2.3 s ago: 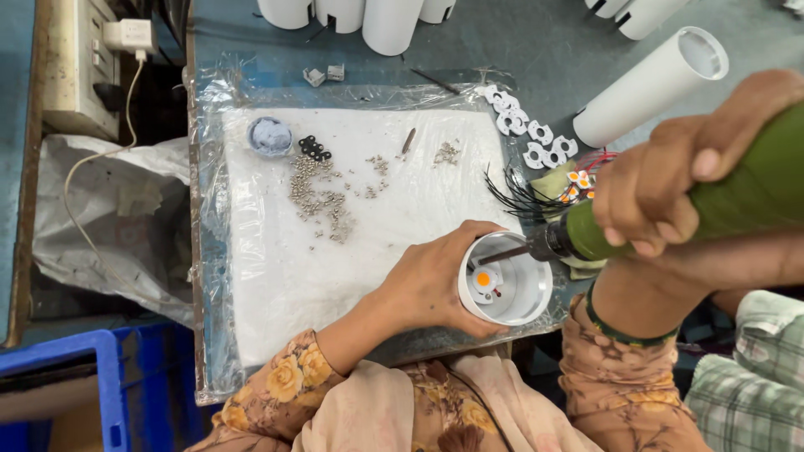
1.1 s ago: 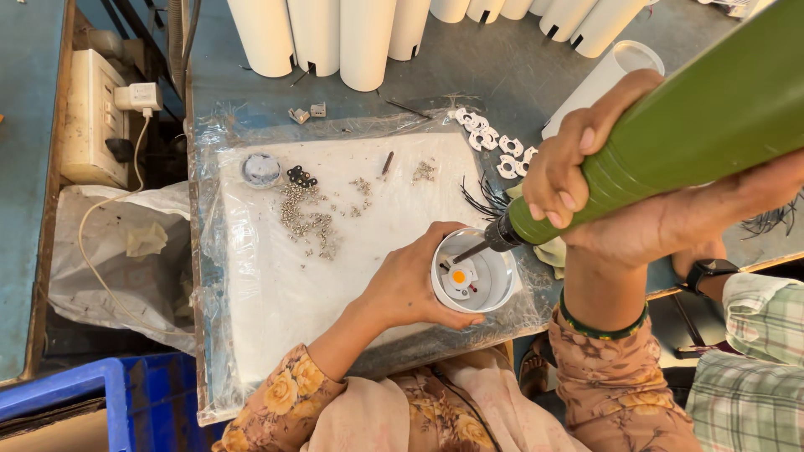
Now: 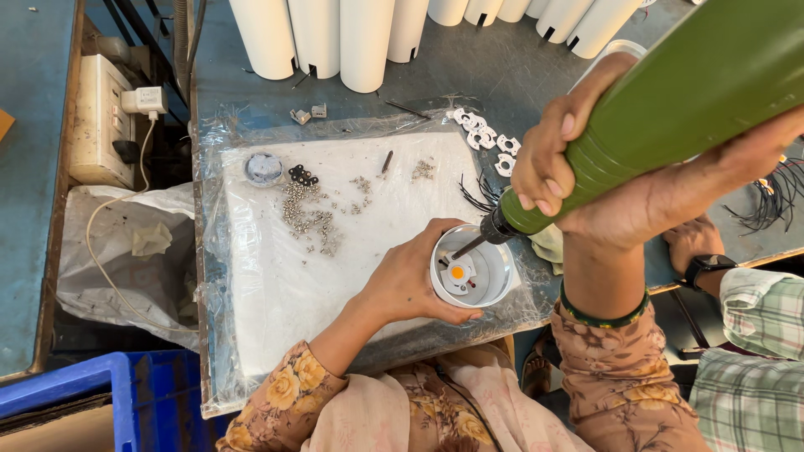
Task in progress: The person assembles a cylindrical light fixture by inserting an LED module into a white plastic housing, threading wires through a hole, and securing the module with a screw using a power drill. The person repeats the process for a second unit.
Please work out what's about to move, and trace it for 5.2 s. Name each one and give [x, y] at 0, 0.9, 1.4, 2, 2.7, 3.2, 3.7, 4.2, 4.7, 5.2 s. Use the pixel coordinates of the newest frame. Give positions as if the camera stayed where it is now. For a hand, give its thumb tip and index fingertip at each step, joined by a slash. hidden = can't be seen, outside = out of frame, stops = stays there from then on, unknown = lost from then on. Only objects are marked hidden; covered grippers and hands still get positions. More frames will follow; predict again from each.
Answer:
green electric screwdriver: [656, 116] [664, 121] [710, 268] [697, 293] [684, 290] [718, 239] [661, 141] [665, 166] [700, 186] [700, 213]
white cylindrical housing with LED module: [471, 267] [476, 272] [482, 294] [489, 298] [476, 287] [462, 273] [451, 291] [449, 284] [463, 270] [463, 270]
left hand: [478, 319]/[465, 228] [479, 323]/[466, 230] [488, 339]/[471, 247] [491, 345]/[475, 249] [483, 334]/[465, 243] [459, 324]/[447, 211] [451, 274]/[457, 274] [435, 280]/[429, 277] [329, 216]/[324, 211] [428, 289]/[423, 238]
right hand: [788, 166]/[581, 144] outside/[606, 160] [788, 242]/[711, 240] [747, 286]/[730, 266] [749, 285]/[709, 271] outside/[738, 239] [776, 158]/[627, 170] [780, 175]/[617, 169] [790, 200]/[648, 214] outside/[690, 193]

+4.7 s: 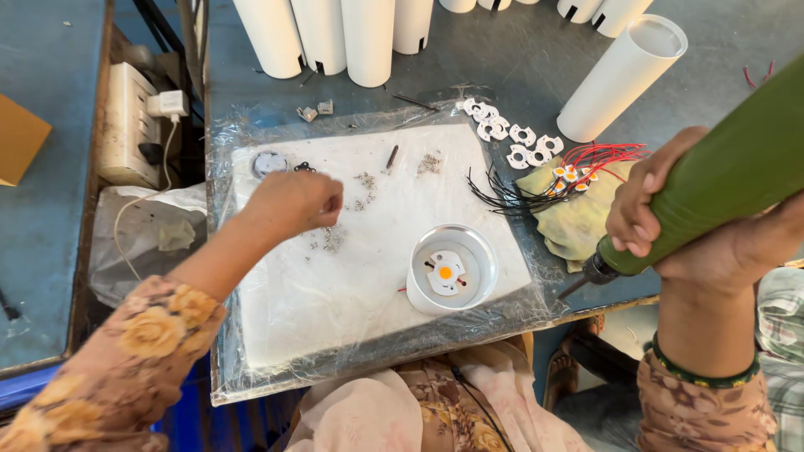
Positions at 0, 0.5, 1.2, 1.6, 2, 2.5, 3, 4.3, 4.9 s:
green electric screwdriver: [722, 176] [713, 207] [635, 132] [620, 132] [616, 132] [613, 128] [683, 129] [743, 232] [793, 260]
left hand: [334, 212]/[330, 207] [419, 287]/[417, 234] [420, 312]/[425, 285] [423, 309]/[424, 286] [422, 308]/[423, 288] [420, 303]/[422, 284] [421, 292]/[431, 261] [351, 225]/[345, 219] [459, 192]/[456, 187]
right hand: outside/[665, 207] outside/[705, 183] [770, 164]/[600, 124] [734, 164]/[588, 117] [749, 167]/[578, 122] [762, 151]/[577, 133] outside/[690, 119] outside/[702, 244] outside/[697, 286]

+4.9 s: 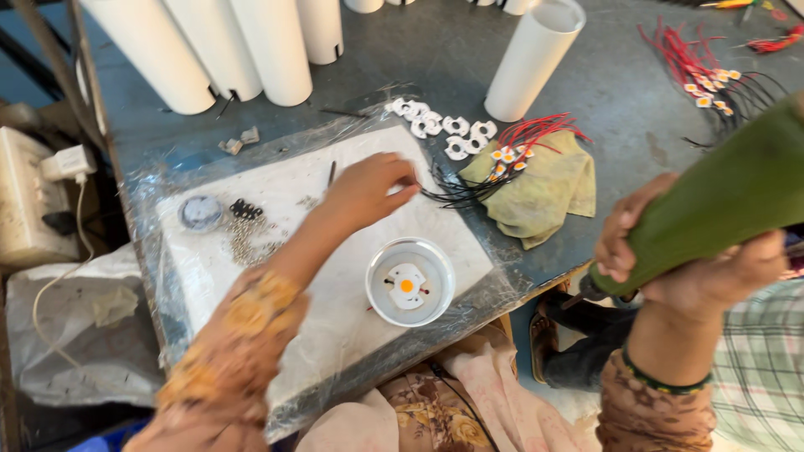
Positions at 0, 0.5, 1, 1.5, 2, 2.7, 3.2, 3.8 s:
green electric screwdriver: [710, 201] [740, 267] [710, 250] [653, 212] [662, 220] [647, 213] [642, 214] [673, 236]
left hand: [408, 194]/[405, 189] [455, 186]/[460, 179] [451, 169]/[450, 161] [361, 232]/[363, 227] [345, 249]/[353, 239] [342, 282]/[338, 278] [339, 264]/[337, 256] [340, 192]/[337, 190]
right hand: [787, 246]/[638, 239] [799, 326]/[656, 274] [776, 298]/[647, 259] [718, 244]/[614, 226] [728, 255]/[635, 218] [706, 244]/[623, 209] [699, 246]/[619, 207] [730, 255]/[638, 235]

